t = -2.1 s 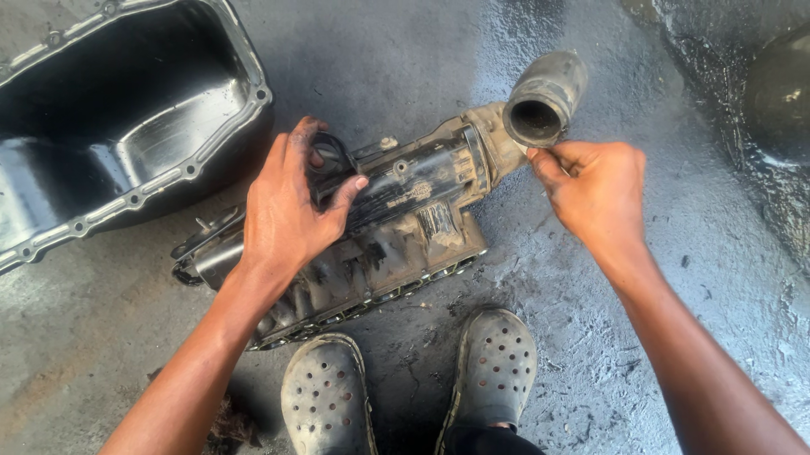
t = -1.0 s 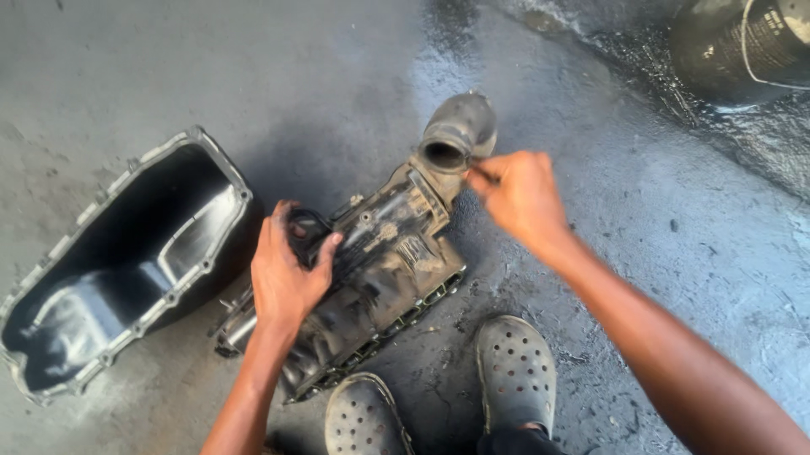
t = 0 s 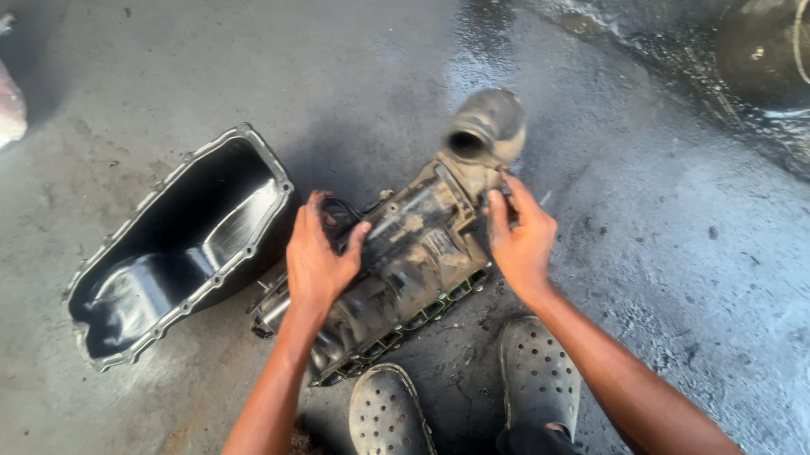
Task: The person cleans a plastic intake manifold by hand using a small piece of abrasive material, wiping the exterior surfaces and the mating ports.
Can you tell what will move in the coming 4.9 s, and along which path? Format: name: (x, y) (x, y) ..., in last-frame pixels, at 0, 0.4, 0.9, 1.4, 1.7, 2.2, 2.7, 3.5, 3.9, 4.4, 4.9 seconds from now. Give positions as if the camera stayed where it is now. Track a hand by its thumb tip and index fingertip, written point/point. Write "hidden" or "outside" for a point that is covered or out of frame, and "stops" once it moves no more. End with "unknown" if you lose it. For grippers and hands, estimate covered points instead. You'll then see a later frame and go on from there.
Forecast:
small flat abrasive piece: (502, 187) (505, 184) (507, 179) (503, 175) (485, 192) (499, 181) (478, 196) (496, 181) (524, 194) (556, 208) (570, 255)
left hand: (367, 225)/(325, 189) (366, 226)/(322, 189) (364, 224)/(320, 188) (366, 225)/(321, 188) (366, 225)/(320, 188) (368, 226)/(322, 189) (369, 225)/(322, 188) (369, 225)/(323, 188) (372, 225)/(324, 189) (367, 218)/(330, 190) (350, 226)/(328, 207)
right hand: (497, 194)/(503, 174) (496, 183)/(499, 172) (491, 190)/(490, 180) (499, 194)/(498, 181) (487, 202)/(485, 188) (503, 189)/(502, 176) (479, 205)/(481, 195) (489, 201)/(489, 192) (476, 216)/(479, 209) (557, 214)/(565, 203) (577, 240)/(583, 232)

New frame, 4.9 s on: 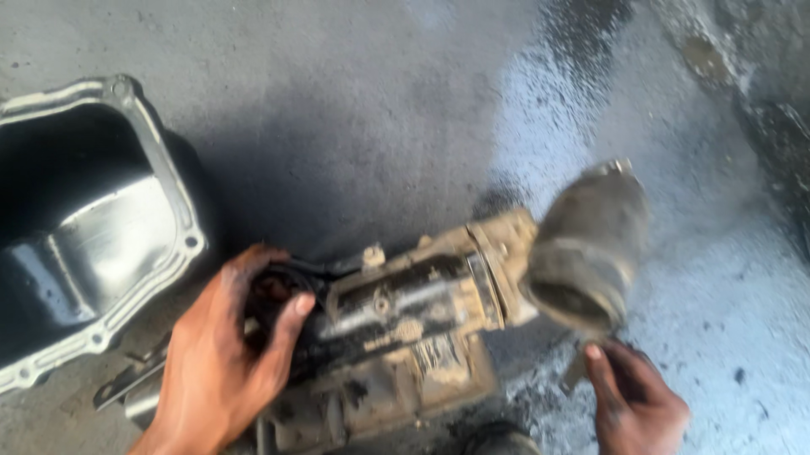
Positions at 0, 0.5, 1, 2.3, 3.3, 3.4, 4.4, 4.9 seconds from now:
black plastic intake manifold: (348, 348) (339, 345) (339, 367) (325, 366) (313, 355) (307, 350) (272, 346) (276, 356)
small flat abrasive piece: (577, 368) (548, 340) (440, 348) hidden (490, 358) (481, 356) (469, 314) (450, 314)
left hand: (304, 301)/(274, 256) (305, 304)/(256, 255) (319, 306)/(260, 241) (318, 303)/(249, 241) (270, 277)/(269, 251) (269, 284)/(273, 259) (268, 309)/(266, 284) (258, 307)/(257, 281)
right hand: (593, 355)/(601, 343) (559, 354)/(564, 341) (463, 360)/(437, 347) (468, 341)/(443, 335) (488, 364)/(496, 344) (476, 362)/(484, 341) (487, 333)/(477, 309) (476, 332)/(450, 318)

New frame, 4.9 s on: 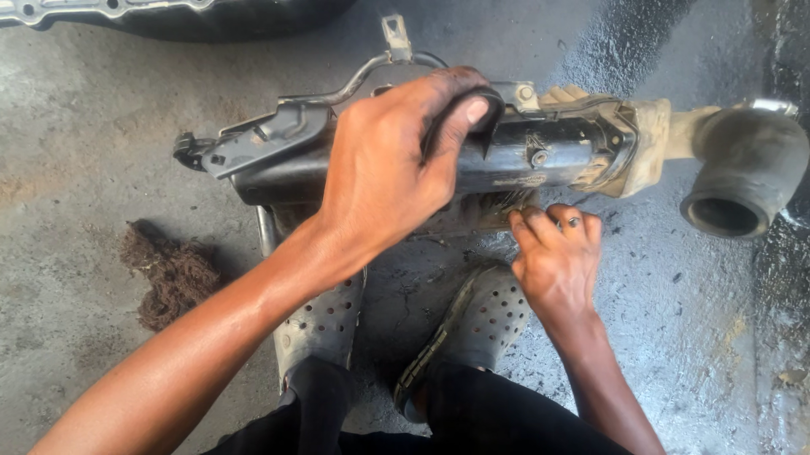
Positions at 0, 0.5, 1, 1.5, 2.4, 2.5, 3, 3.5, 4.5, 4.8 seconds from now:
small flat abrasive piece: (519, 211) (519, 221) (539, 221) (540, 226) hidden hidden hidden hidden hidden hidden
right hand: (534, 235)/(520, 214) (545, 234)/(526, 216) (562, 237)/(537, 214) (571, 240)/(546, 218) (520, 242)/(499, 220) (514, 245)/(501, 220) (498, 265)/(499, 223) (499, 226)/(494, 202) (489, 245)/(476, 212) (480, 240)/(467, 215)

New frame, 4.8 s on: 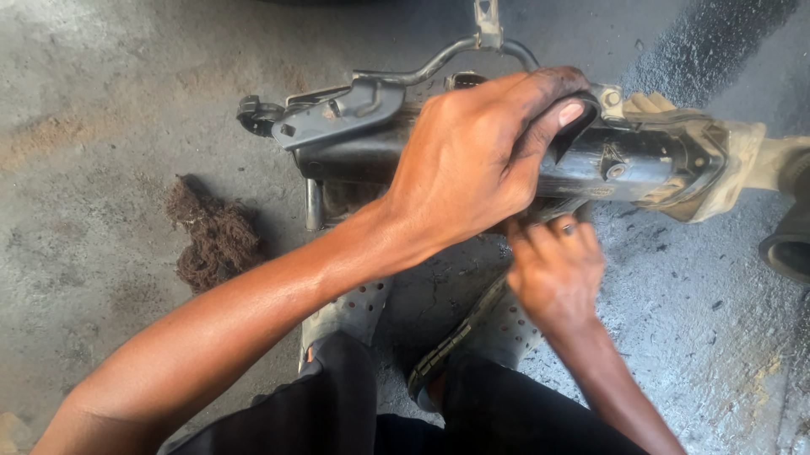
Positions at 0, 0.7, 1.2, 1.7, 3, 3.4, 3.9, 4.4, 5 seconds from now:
black plastic intake manifold: (542, 177) (544, 174) (542, 176) (544, 176) (550, 171) (543, 174) (534, 186) (521, 191) (524, 185)
left hand: (574, 113)/(577, 81) (576, 108)/(578, 77) (578, 106)/(580, 78) (574, 116)/(580, 81) (576, 108)/(585, 81) (568, 101)/(577, 71) (568, 92)/(580, 65) (535, 80)/(546, 83) (557, 78)/(544, 67)
right hand: (522, 242)/(514, 214) (515, 240)/(503, 213) (509, 247)/(497, 210) (536, 249)/(526, 213) (541, 234)/(541, 203) (543, 231)/(540, 208) (557, 225)/(553, 208) (554, 244)/(548, 218) (566, 246)/(555, 229)

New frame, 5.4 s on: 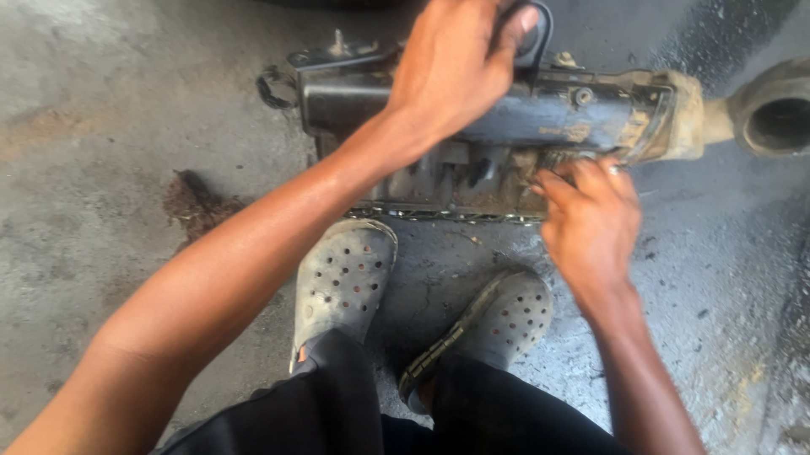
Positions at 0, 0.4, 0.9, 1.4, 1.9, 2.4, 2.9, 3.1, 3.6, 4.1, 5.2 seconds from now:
black plastic intake manifold: (500, 126) (498, 124) (497, 132) (502, 130) (509, 124) (511, 120) (509, 124) (504, 129) (508, 130) (508, 123) (514, 115)
small flat abrasive piece: (537, 188) hidden hidden hidden hidden hidden hidden (557, 182) (557, 195) (541, 174) (514, 201)
left hand: (526, 17)/(517, 3) (524, 17)/(512, 5) (526, 16)/(516, 6) (526, 19)/(518, 10) (514, 24)/(519, 29) (521, 30)/(516, 32) (519, 32)/(513, 32) (514, 35)/(518, 31) (508, 39)/(508, 46) (521, 34)/(524, 36) (539, 39)/(527, 28)
right hand: (549, 194)/(533, 176) (549, 198)/(533, 171) (534, 199)/(520, 179) (528, 196)/(511, 173) (518, 183)/(510, 171) (531, 197)/(514, 178) (530, 206)/(517, 186) (557, 186)/(551, 165) (558, 195)/(560, 179) (543, 191)/(544, 177) (537, 202)/(526, 195)

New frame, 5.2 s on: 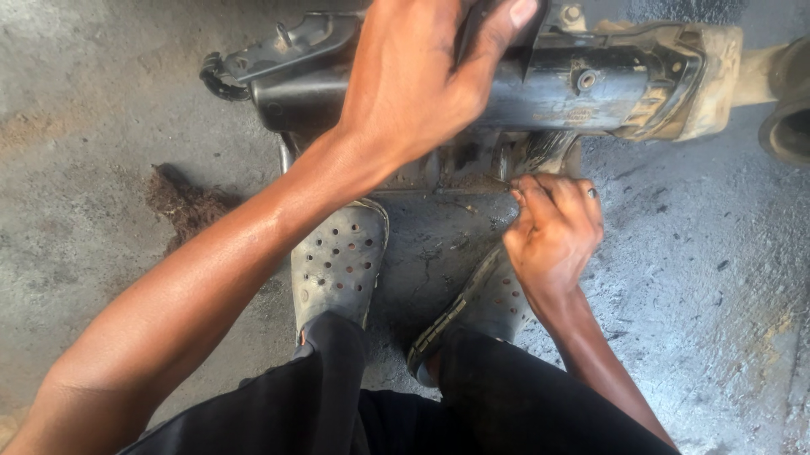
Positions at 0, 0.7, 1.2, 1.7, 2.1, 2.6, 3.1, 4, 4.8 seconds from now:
black plastic intake manifold: (496, 104) (506, 89) (532, 93) (533, 93) (534, 86) (512, 104) (530, 116) (549, 142) (547, 127)
small flat abrasive piece: (513, 187) (514, 182) (597, 162) (583, 182) (586, 173) (606, 164) (591, 171) (568, 182) (579, 188)
left hand: (522, 7)/outside (531, 10)/outside (544, 8)/outside outside outside (546, 46)/(526, 8) (577, 35)/(536, 30) (564, 94)/(530, 41) (559, 63)/(535, 30)
right hand: (539, 188)/(526, 180) (536, 200)/(530, 184) (604, 169)/(603, 164) (586, 178)/(587, 169) (592, 179)/(598, 170) (620, 174)/(627, 161) (610, 184)/(618, 173) (570, 174)/(574, 163) (578, 189)/(584, 175)

